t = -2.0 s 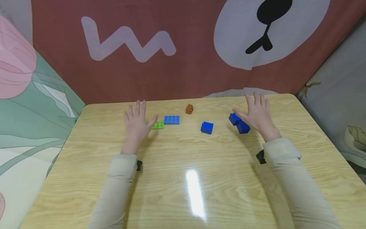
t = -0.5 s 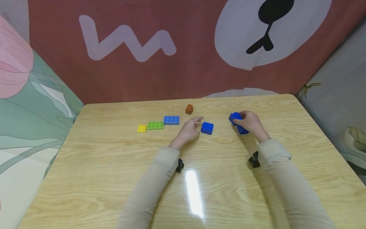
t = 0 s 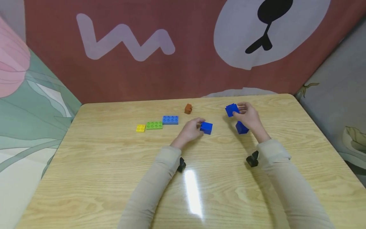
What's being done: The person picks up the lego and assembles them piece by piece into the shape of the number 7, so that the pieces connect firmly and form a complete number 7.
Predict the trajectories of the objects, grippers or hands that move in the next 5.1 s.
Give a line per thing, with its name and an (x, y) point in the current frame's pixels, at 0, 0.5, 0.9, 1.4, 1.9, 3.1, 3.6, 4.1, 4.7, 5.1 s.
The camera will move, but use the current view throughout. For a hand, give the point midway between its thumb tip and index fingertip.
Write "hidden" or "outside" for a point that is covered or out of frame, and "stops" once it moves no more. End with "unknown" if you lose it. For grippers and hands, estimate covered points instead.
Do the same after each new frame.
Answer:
dark blue square brick: (206, 128) (204, 128) (197, 127) (192, 129) (192, 132) stops
dark blue square brick: (232, 110) (227, 109) (220, 112) (209, 114) (198, 120) (193, 122) stops
left hand: (206, 127) (206, 127) (200, 125) (196, 127) (193, 116) (193, 119) stops
right hand: (238, 108) (232, 107) (225, 112) (213, 115) (202, 119) (195, 119) (195, 120) (195, 121) (206, 118) (236, 114)

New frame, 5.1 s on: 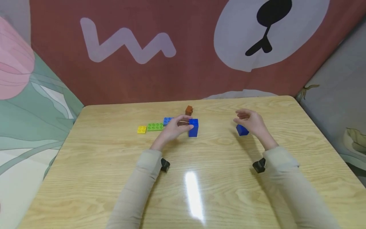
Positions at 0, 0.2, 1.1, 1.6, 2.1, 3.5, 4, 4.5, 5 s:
dark blue square brick: (242, 130) (242, 130) (238, 121) (225, 114) (209, 113) (195, 118) stops
left hand: (195, 122) (194, 122) (194, 122) (194, 122) (194, 122) (193, 113) (194, 113) stops
right hand: (236, 116) (241, 119) (241, 118) (229, 112) (214, 113) (199, 115) stops

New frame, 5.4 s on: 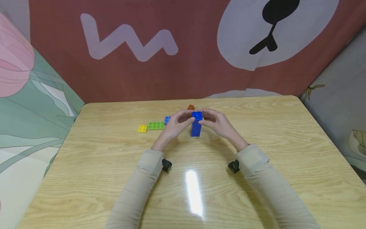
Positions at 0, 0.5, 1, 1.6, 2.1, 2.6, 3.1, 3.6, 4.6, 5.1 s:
lime green lego plate: (156, 126) (156, 126) (156, 126) (156, 126) (156, 125) (157, 126) (158, 122) (166, 113) (190, 113) (190, 113)
left hand: (196, 115) (196, 114) (172, 116) (155, 122) (154, 124) (155, 127) (157, 123) (165, 115) (187, 114) (188, 113)

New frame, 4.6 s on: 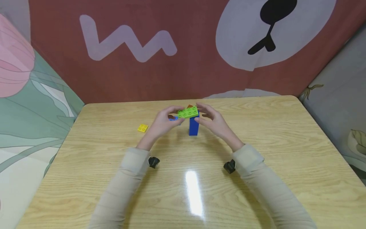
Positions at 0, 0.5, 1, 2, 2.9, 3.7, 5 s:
left hand: (186, 114) (187, 113) (188, 115) (190, 117) (191, 118) (148, 118) (151, 127)

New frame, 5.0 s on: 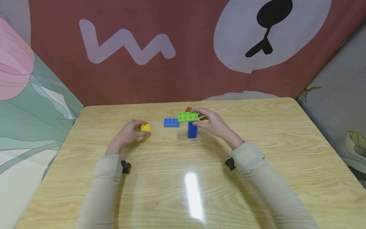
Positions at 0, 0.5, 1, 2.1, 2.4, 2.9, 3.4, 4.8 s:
dark blue square brick: (192, 135) (190, 137) (188, 137) (183, 138) (180, 139) (177, 138) (172, 137) (174, 136)
dark blue square brick: (193, 130) (190, 131) (188, 132) (183, 133) (180, 134) (176, 133) (171, 131) (173, 131)
dark blue square brick: (193, 124) (190, 125) (187, 127) (183, 128) (179, 128) (175, 126) stops
lime green lego plate: (188, 117) (185, 118) (183, 119) (178, 120) (175, 120) (170, 119) (164, 118) (167, 118)
small yellow lego plate: (145, 128) (159, 119) (166, 120) (162, 121) (159, 120) (154, 120) (148, 119) (150, 118)
light blue long brick: (172, 123) (172, 123) (172, 123) (172, 123) (172, 123) (172, 123) (172, 123) (178, 117)
left hand: (149, 129) (163, 120) (171, 121) (172, 121) (168, 121) (164, 120) (159, 119) (160, 119)
right hand: (193, 117) (191, 118) (188, 119) (183, 120) (180, 120) (177, 120) (181, 120) (186, 119)

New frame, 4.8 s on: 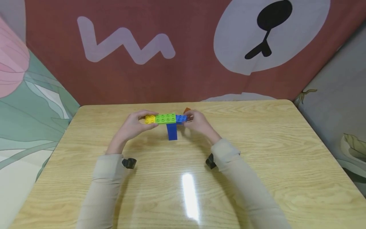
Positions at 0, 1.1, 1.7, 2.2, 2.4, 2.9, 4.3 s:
light blue long brick: (181, 119) (172, 107) (165, 114) (164, 114) (163, 115) (160, 116) (158, 118)
right hand: (185, 120) (182, 107) (174, 112) (174, 112) (173, 112) (169, 113) (161, 118)

